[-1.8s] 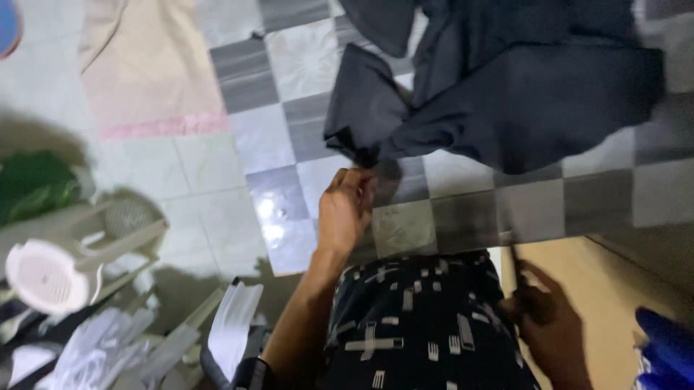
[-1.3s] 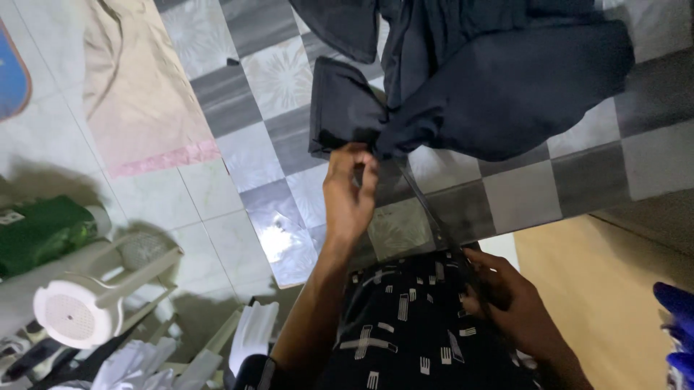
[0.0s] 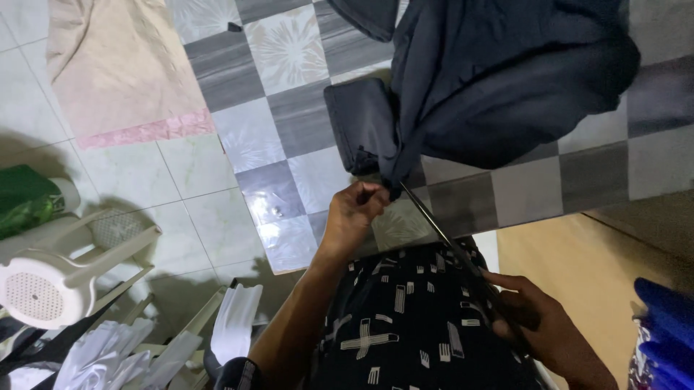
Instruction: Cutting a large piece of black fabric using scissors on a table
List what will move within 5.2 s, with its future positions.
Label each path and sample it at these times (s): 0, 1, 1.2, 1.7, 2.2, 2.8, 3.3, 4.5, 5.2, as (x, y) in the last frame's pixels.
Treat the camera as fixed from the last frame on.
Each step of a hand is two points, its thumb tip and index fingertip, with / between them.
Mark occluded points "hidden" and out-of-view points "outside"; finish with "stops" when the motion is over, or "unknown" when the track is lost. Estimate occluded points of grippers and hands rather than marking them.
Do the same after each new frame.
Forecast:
black T-shirt: (499, 76) (500, 59) (502, 64) (464, 112) (544, 109) (530, 57) (447, 90) (437, 86) (440, 91)
large black tailor's scissors: (461, 258) (560, 94) (528, 106) outside (587, 221) (662, 238) (603, 198) (505, 249) (519, 239)
left hand: (385, 193)/(386, 194) (344, 167)/(339, 152) (273, 182)/(267, 172) unknown
right hand: (492, 322)/(486, 276) (515, 156)/(576, 117) (516, 166)/(540, 134) (681, 292)/(684, 255) (547, 303)/(573, 267) (617, 280)/(654, 256) (583, 236)/(605, 210) (506, 308)/(510, 275) (516, 295)/(521, 263)

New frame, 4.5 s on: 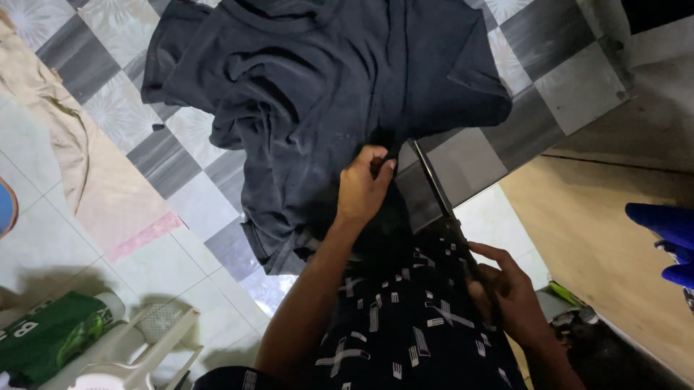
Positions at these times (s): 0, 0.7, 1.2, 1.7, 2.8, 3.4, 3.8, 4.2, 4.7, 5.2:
black T-shirt: (331, 108) (333, 112) (326, 121) (303, 127) (376, 31) (386, 51) (368, 86) (358, 91) (373, 24) (347, 26)
large black tailor's scissors: (453, 227) (458, 214) (503, 179) (497, 145) outside (533, 9) (477, 118) (430, 209) (411, 92) (428, 128)
left hand: (390, 163)/(385, 157) (391, 166)/(386, 157) (424, 177)/(404, 143) (445, 19)/(429, 20) (260, 173)/(253, 172) (351, 160)/(344, 112) (276, 280)/(286, 271) (324, 230)/(317, 214) (284, 144)/(255, 124) (325, 133)/(308, 129)
right hand: (471, 283)/(468, 250) (471, 268)/(471, 235) (504, 238)/(509, 203) (466, 228)/(498, 175) (523, 70)/(549, 4) (526, 77)/(542, 17) (603, 143)/(616, 159) (450, 261)/(455, 211) (435, 141)/(434, 103) (469, 170)/(454, 129)

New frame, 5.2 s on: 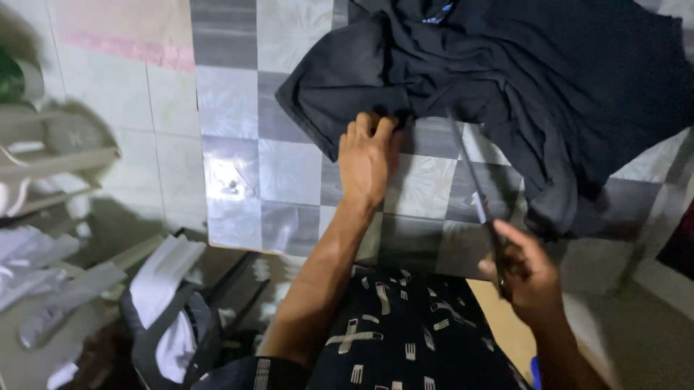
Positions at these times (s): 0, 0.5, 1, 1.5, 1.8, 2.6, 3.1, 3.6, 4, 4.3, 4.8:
black T-shirt: (510, 76) (487, 84) (490, 97) (470, 112) (464, 115) (471, 118) (475, 116) (475, 119) stops
large black tailor's scissors: (481, 206) (474, 226) (466, 251) (465, 266) (467, 269) (457, 265) (454, 253) (466, 260) (468, 264) (468, 262) (472, 259)
left hand: (402, 140)/(392, 124) (399, 173)/(389, 166) (394, 172)/(398, 172) (392, 186)/(398, 186) (396, 191)/(399, 189) (398, 195)/(401, 192) (408, 179)/(408, 183) (404, 184)/(408, 190) (396, 191)/(399, 191) (391, 192)/(393, 193) (387, 193)/(389, 193)
right hand: (484, 266)/(499, 224) (493, 279)/(494, 245) (494, 307)/(486, 278) (491, 343)/(488, 293) (492, 336)/(489, 292) (468, 328)/(474, 285) (479, 319)/(472, 278) (484, 329)/(488, 285) (484, 334)/(494, 288) (486, 333)/(492, 285) (493, 333)/(495, 284)

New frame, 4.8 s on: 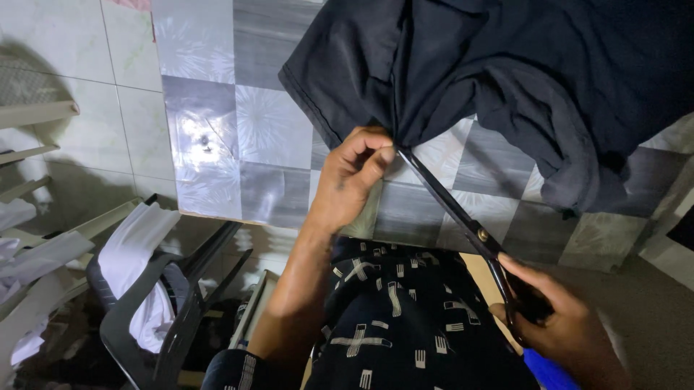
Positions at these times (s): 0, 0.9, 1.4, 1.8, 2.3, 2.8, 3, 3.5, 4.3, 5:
black T-shirt: (504, 60) (503, 63) (495, 62) (500, 59) (501, 61) (497, 63) (502, 59) (517, 68) (520, 77) (520, 83)
large black tailor's scissors: (478, 234) (479, 234) (470, 229) (479, 228) (481, 229) (473, 232) (472, 238) (465, 249) stops
left hand: (391, 154)/(394, 154) (382, 144)/(385, 147) (395, 144)/(396, 145) (390, 152)/(393, 152) (390, 155)/(393, 157) (391, 157)/(395, 157) (400, 159)/(405, 160) (417, 172)/(418, 174) (422, 182)/(422, 183) (423, 193)/(427, 192)
right hand: (497, 315)/(502, 262) (501, 304)/(506, 258) (493, 303)/(496, 252) (503, 303)/(503, 256) (498, 302)/(503, 257) (492, 307)/(495, 258) (483, 311)/(492, 264) (474, 319)/(485, 277) (471, 321)/(483, 278) (469, 321)/(479, 277)

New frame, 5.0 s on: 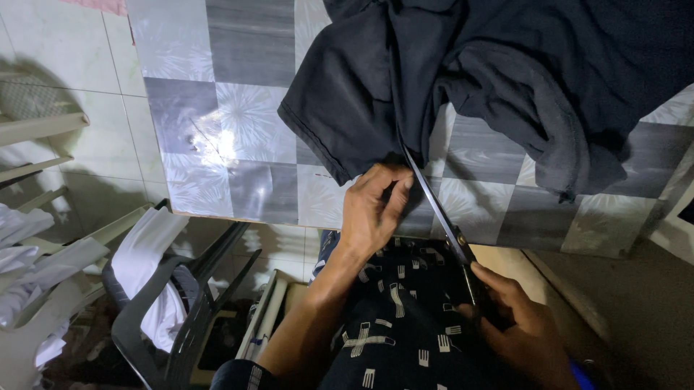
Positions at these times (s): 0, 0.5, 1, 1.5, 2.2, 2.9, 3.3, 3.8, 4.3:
left hand: (407, 181)/(411, 181) (407, 188)/(413, 188) (408, 151)/(405, 155) (404, 149)/(412, 162) (409, 142)/(409, 149) (398, 169)/(402, 170) (401, 172)/(404, 174) (393, 169)/(396, 172) (395, 177)/(398, 179)
right hand: (464, 311)/(475, 266) (459, 308)/(470, 265) (466, 305)/(476, 261) (475, 307)/(486, 267) (480, 311)/(489, 267) (478, 316)/(485, 271) (476, 318)/(483, 271) (470, 323)/(477, 274) (464, 318)/(474, 271)

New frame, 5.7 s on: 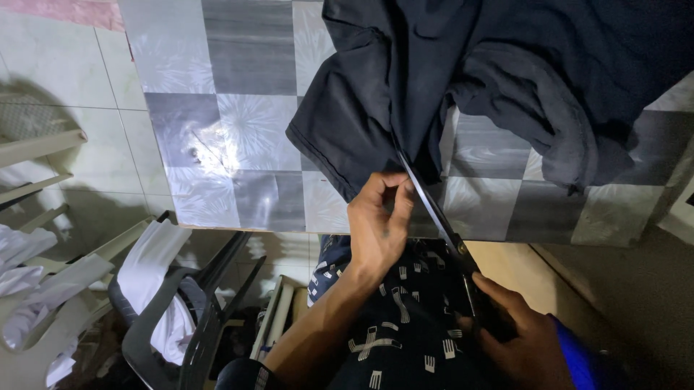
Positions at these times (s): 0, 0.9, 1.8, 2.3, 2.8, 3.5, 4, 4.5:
black T-shirt: (504, 60) (495, 58) (494, 55) (493, 56) (494, 63) (475, 53) (488, 51) (487, 55)
large black tailor's scissors: (458, 248) (456, 254) (457, 252) (453, 247) (452, 248) (448, 230) (446, 245) (443, 244)
left hand: (408, 184)/(411, 184) (397, 194)/(399, 193) (400, 195)/(400, 192) (403, 200)/(404, 198) (399, 196)/(399, 191) (342, 138)/(335, 140) (373, 160)/(375, 166) (369, 166)/(374, 172)
right hand: (466, 324)/(478, 279) (471, 331)/(476, 281) (467, 329)/(477, 279) (462, 321)/(473, 276) (462, 314)/(471, 271) (461, 293)/(468, 251) (468, 314)/(467, 268) (460, 315)/(464, 266)

